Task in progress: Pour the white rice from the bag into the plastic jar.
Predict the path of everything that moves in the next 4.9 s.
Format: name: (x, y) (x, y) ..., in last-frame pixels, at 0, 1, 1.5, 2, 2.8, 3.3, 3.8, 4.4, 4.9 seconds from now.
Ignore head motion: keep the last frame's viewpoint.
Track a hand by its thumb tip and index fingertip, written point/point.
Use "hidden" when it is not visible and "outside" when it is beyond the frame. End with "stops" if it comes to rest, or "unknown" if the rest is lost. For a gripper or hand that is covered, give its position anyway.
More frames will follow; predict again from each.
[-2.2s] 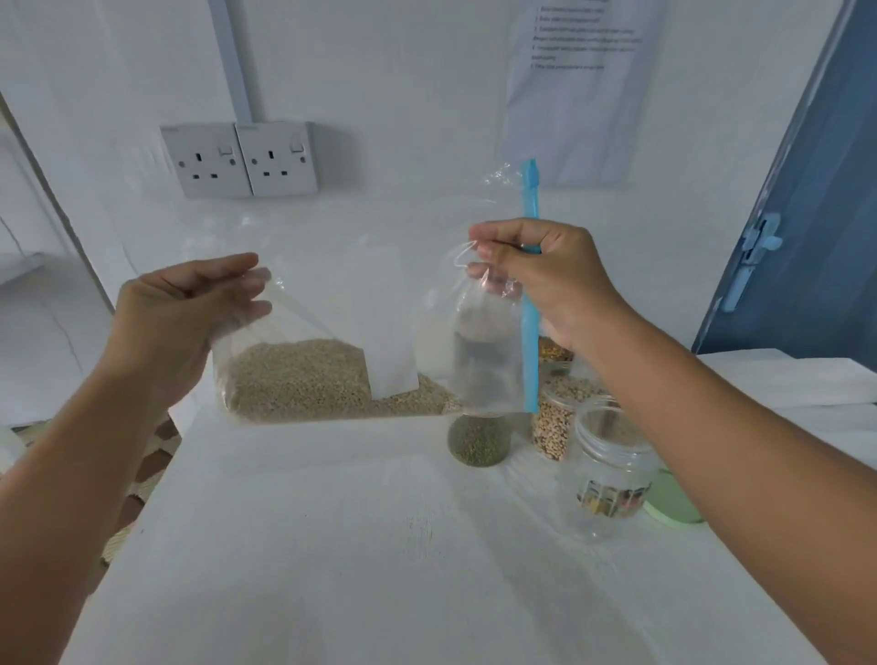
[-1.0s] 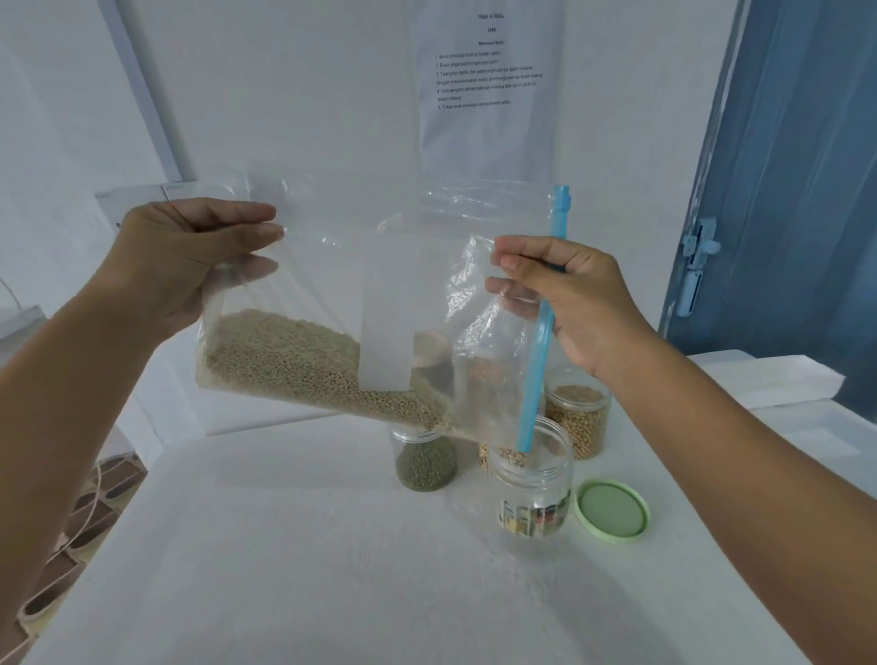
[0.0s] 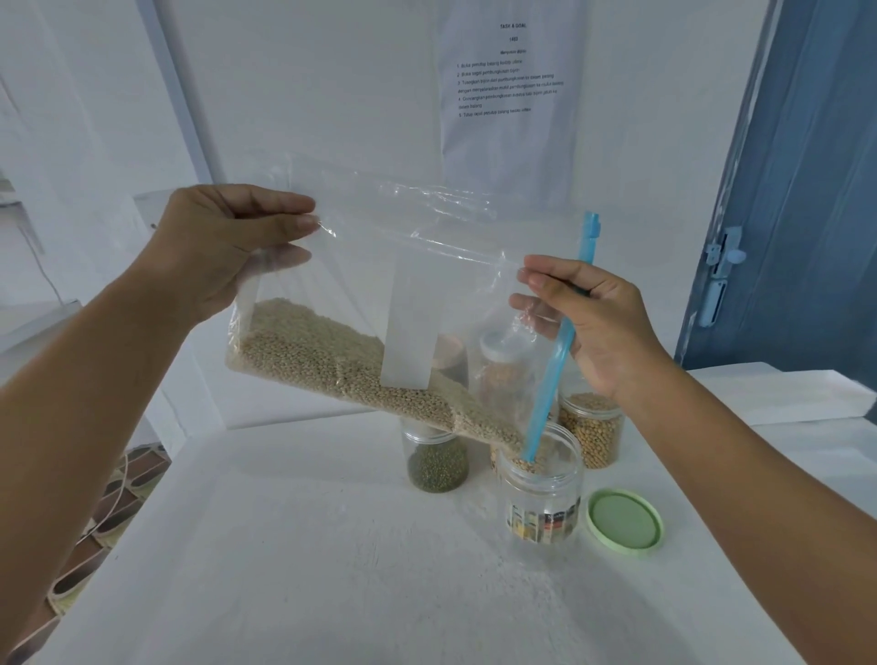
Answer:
left hand: (307, 226)/(309, 211) (320, 215)/(321, 198) (320, 211)/(320, 192) (319, 213)/(318, 195) (313, 218)/(313, 199) (314, 209)/(313, 190) (315, 201)/(314, 182) (324, 196)/(324, 178) (327, 199)/(328, 181)

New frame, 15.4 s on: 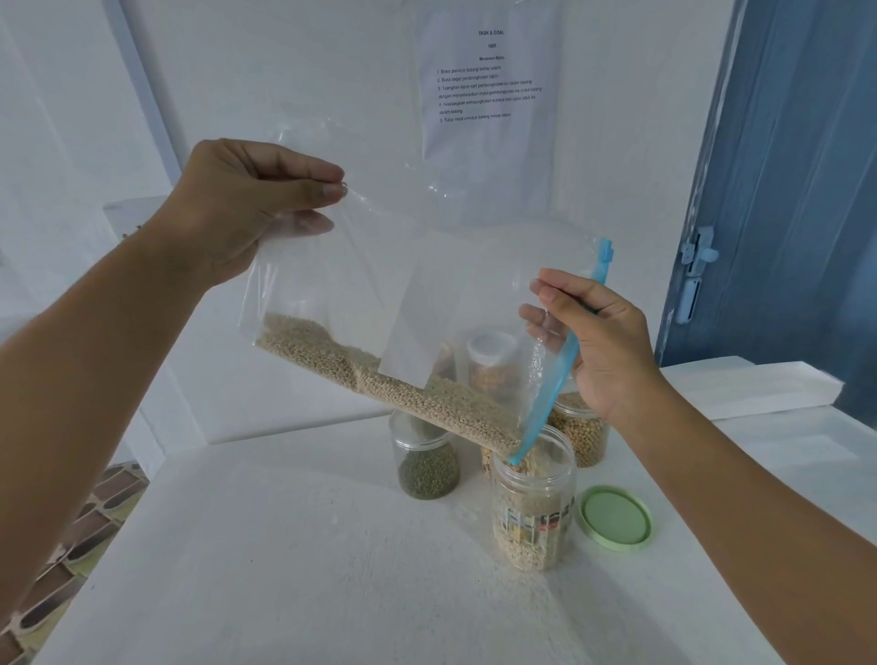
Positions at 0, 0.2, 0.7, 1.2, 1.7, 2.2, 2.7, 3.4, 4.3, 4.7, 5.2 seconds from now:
left hand: (336, 198)/(336, 179) (335, 196)/(338, 177) (340, 197)/(341, 178) (333, 220)/(341, 182) (336, 222)/(340, 185) (335, 202)/(338, 168) (347, 204)/(351, 170) (354, 206)/(358, 171) (358, 208)/(362, 174) (365, 207)/(367, 173) (368, 206)/(371, 171)
right hand: (543, 295)/(543, 277) (546, 294)/(544, 276) (548, 298)/(544, 279) (546, 300)/(545, 281) (544, 300)/(544, 284) (545, 292)/(543, 274) (549, 300)/(549, 284) (555, 300)/(552, 282) (554, 305)/(553, 287) stops

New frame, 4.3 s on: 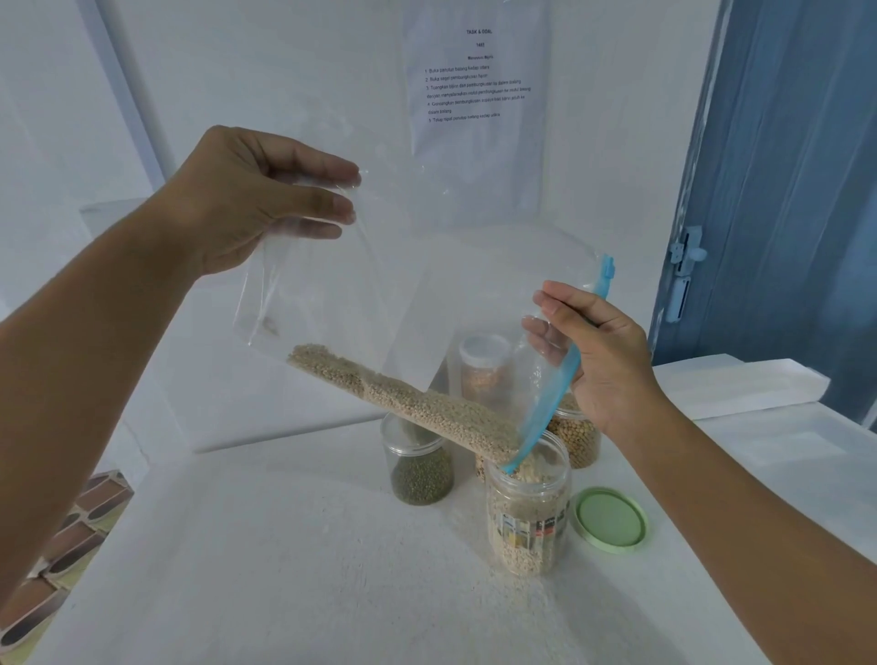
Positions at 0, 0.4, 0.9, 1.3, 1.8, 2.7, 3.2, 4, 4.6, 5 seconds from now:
clear plastic rice bag with blue zipper: (412, 308) (416, 308) (417, 307) (419, 307) (419, 298) (424, 304) (425, 306) (431, 309) (425, 300) (443, 315)
left hand: (345, 210)/(349, 175) (352, 209)/(355, 174) (356, 208)/(359, 172) (361, 207)/(366, 173) (357, 192)/(360, 156) (367, 197)/(369, 165) (368, 201)/(370, 169) (367, 215)/(370, 181) (359, 191)/(363, 158) (347, 247)/(385, 199)
right hand: (547, 307)/(546, 289) (551, 308)/(549, 291) (552, 310)/(550, 292) (554, 311)/(554, 294) (552, 304)/(553, 285) (556, 311)/(558, 294) (556, 312)/(558, 295) (543, 328)/(542, 304) (544, 323)/(542, 300) (550, 337)/(550, 317)

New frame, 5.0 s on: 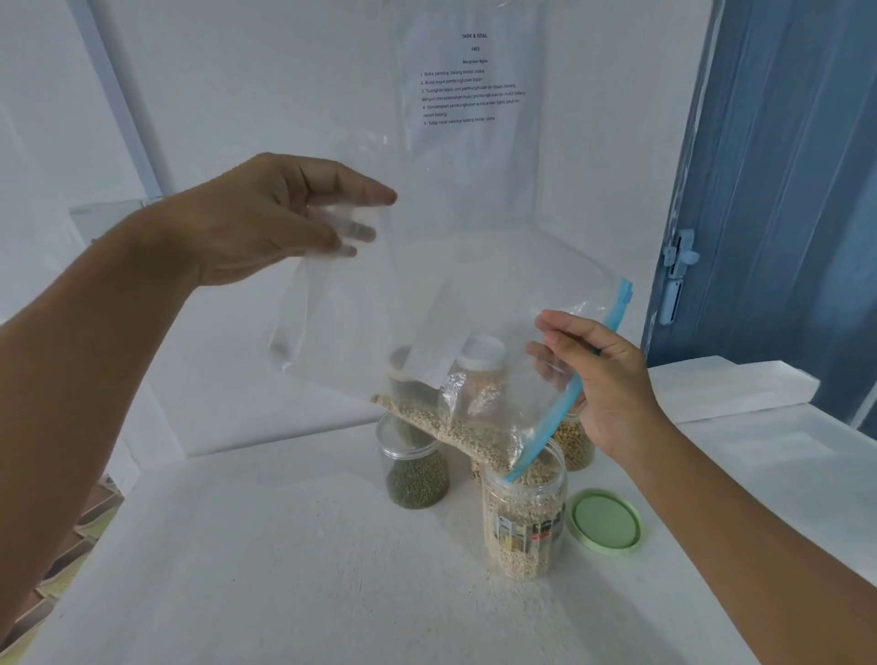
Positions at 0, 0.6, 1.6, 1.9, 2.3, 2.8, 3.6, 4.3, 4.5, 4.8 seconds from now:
clear plastic rice bag with blue zipper: (438, 318) (442, 332) (437, 342) (435, 329) (434, 324) (438, 325) (442, 327) (437, 327) (438, 331) (444, 339)
left hand: (342, 250)/(381, 203) (353, 273)/(372, 263) (318, 359)/(321, 339) (301, 345)/(316, 310) (295, 326)/(303, 287) (292, 310)/(303, 278) (288, 337)/(324, 285) (308, 313)/(316, 272) (314, 343)/(327, 313) (325, 380)/(340, 356)
right hand: (546, 340)/(545, 320) (532, 348)/(531, 324) (534, 354)/(533, 333) (539, 355)/(538, 332) (537, 354)/(537, 333) (541, 357)/(542, 335) (543, 360)/(544, 338) (545, 359)/(543, 337) (546, 357)/(539, 338) (541, 361)/(536, 340)

